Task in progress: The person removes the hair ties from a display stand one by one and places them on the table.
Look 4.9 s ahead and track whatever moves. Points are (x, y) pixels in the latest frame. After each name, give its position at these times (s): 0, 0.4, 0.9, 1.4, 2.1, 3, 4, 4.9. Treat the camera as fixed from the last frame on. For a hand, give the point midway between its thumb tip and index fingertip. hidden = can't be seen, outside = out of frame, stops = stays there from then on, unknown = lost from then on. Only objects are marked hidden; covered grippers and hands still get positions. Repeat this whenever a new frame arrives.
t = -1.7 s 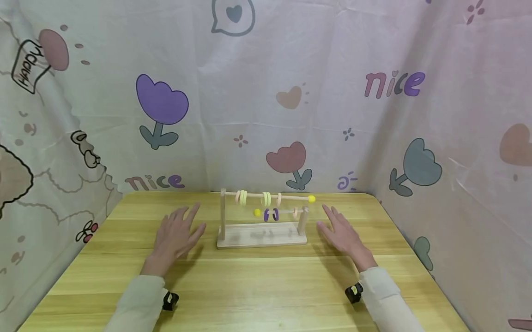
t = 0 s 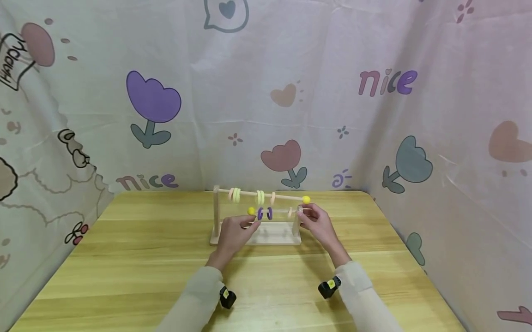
purple hair tie: (260, 214) (259, 213) (257, 212) (254, 212) (245, 211) (233, 229) (203, 244) (186, 255)
left hand: (254, 222) (255, 220) (253, 219) (249, 220) (241, 219) (226, 238) (195, 254) (178, 265)

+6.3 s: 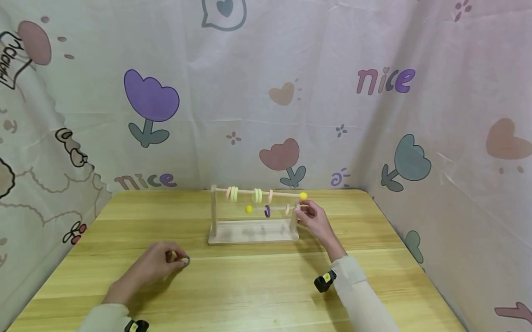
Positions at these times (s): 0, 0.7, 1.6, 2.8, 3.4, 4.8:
purple hair tie: (268, 211) (268, 211) (268, 211) (268, 211) (268, 212) (248, 210)
left hand: (178, 266) (207, 241) (237, 229) (260, 221) (267, 216) (243, 215)

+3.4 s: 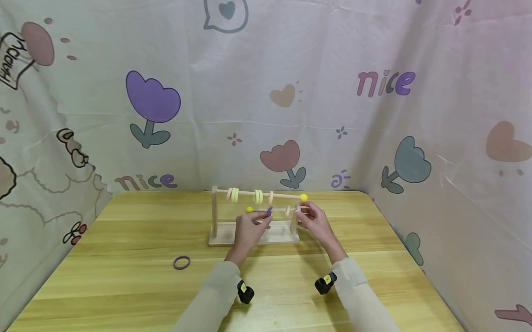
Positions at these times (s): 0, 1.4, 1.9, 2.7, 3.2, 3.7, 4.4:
purple hair tie: (269, 213) (248, 211) (247, 210) stops
left hand: (267, 217) (243, 217) (240, 215) (238, 212) stops

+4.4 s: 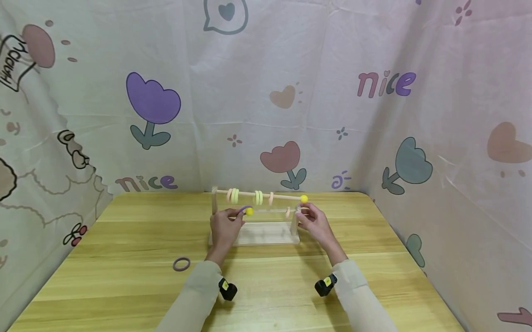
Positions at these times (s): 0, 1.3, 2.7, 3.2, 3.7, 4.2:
purple hair tie: (244, 210) (236, 223) (219, 239) (212, 244) (211, 252) (209, 256)
left hand: (236, 213) (230, 229) (214, 247) (206, 253) (206, 260) (204, 265)

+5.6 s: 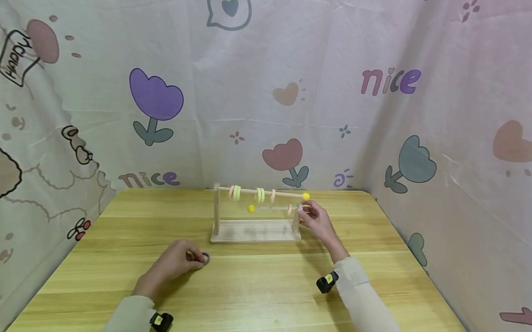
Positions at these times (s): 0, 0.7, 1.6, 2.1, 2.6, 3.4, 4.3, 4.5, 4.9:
peach hair tie: (290, 210) (290, 210) (290, 210) (290, 210) (290, 210) (287, 211) (269, 212) stops
left hand: (196, 269) (200, 251) (244, 228) (264, 228) (279, 221) (283, 217) (264, 218) (261, 218) (259, 217)

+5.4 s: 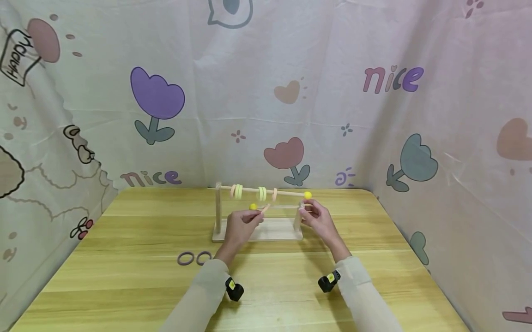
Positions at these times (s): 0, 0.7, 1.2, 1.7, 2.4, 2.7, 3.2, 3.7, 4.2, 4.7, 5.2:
peach hair tie: (265, 209) (263, 208) (259, 208) (253, 208) (247, 207) (246, 207) (244, 215) (241, 218) (237, 222) (233, 231) (231, 239)
left hand: (258, 215) (255, 214) (251, 213) (245, 212) (242, 212) (240, 213) (238, 220) (234, 224) (230, 229) (226, 238) (224, 245)

